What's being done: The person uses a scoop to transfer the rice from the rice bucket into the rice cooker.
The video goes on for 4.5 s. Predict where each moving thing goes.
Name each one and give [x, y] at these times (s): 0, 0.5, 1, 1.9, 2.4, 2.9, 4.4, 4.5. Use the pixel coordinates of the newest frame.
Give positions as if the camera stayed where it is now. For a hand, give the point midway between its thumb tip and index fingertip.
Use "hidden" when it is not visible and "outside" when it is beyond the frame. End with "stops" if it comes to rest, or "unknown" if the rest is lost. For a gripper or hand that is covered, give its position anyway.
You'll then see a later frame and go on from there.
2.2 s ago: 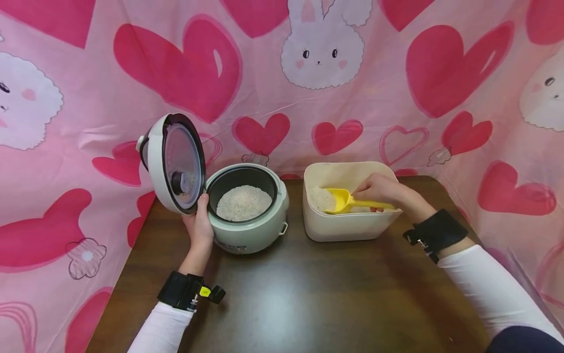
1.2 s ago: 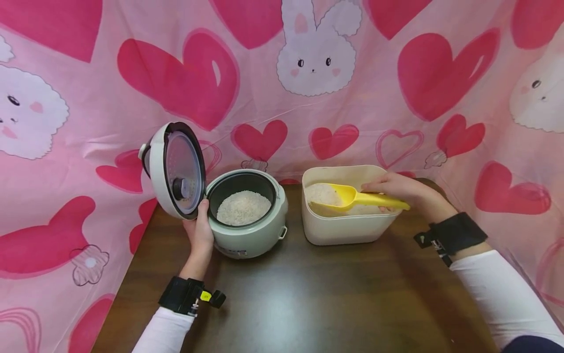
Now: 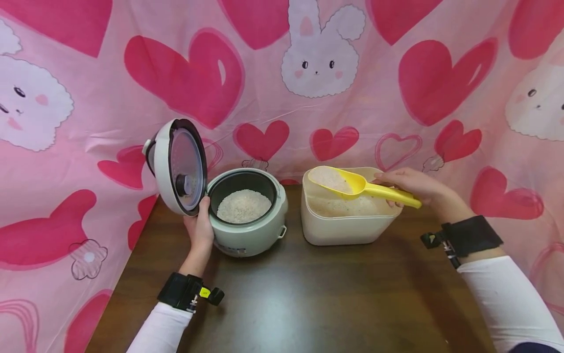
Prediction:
yellow plastic scoop: [358, 184] [326, 177] [295, 178] [282, 177] [281, 173] [276, 170] [330, 177] [337, 178]
right hand: [376, 184] [344, 176] [309, 176] [291, 175] [290, 172] [290, 173] [348, 182] [353, 183]

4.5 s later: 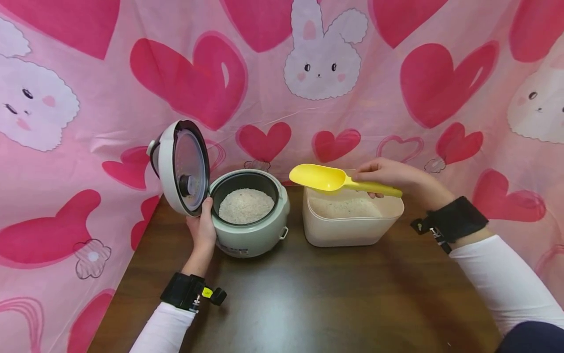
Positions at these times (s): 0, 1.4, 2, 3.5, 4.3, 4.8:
yellow plastic scoop: [338, 179] [374, 210] [363, 211] [352, 208] [366, 195] [354, 187]
right hand: [355, 184] [383, 208] [376, 212] [368, 207] [387, 197] [372, 187]

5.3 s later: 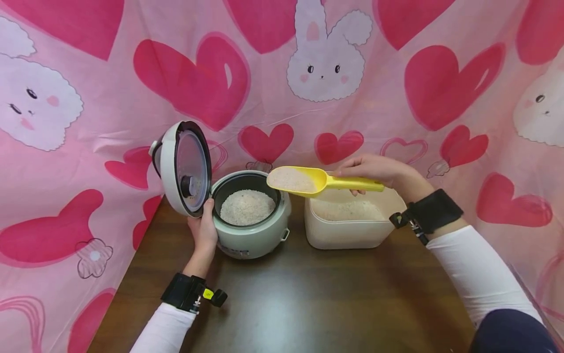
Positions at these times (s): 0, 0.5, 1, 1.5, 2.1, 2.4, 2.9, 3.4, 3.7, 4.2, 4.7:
yellow plastic scoop: [320, 181] [289, 182] [282, 184] [278, 177] [275, 175] [278, 176] [283, 177] [327, 184] [351, 190] [375, 198] [362, 209]
right hand: [337, 180] [301, 180] [293, 181] [290, 177] [288, 179] [293, 182] [300, 184] [341, 192] [365, 198] [385, 201] [372, 210]

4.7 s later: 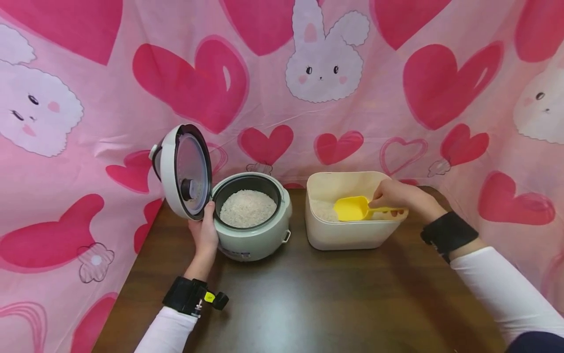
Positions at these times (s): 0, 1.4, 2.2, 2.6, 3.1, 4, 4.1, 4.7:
yellow plastic scoop: [362, 209] [352, 206] [368, 199] [356, 191] [313, 187] [281, 187] [281, 186] [272, 176]
right hand: [373, 210] [367, 209] [388, 206] [374, 198] [329, 190] [291, 186] [290, 185] [282, 181]

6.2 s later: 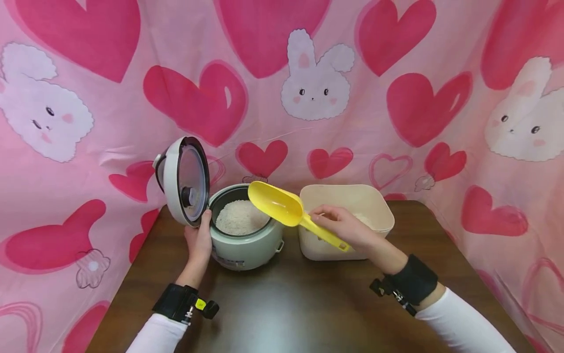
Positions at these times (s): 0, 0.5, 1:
yellow plastic scoop: [293, 212] [331, 267] hidden
right hand: [311, 223] [346, 282] unknown

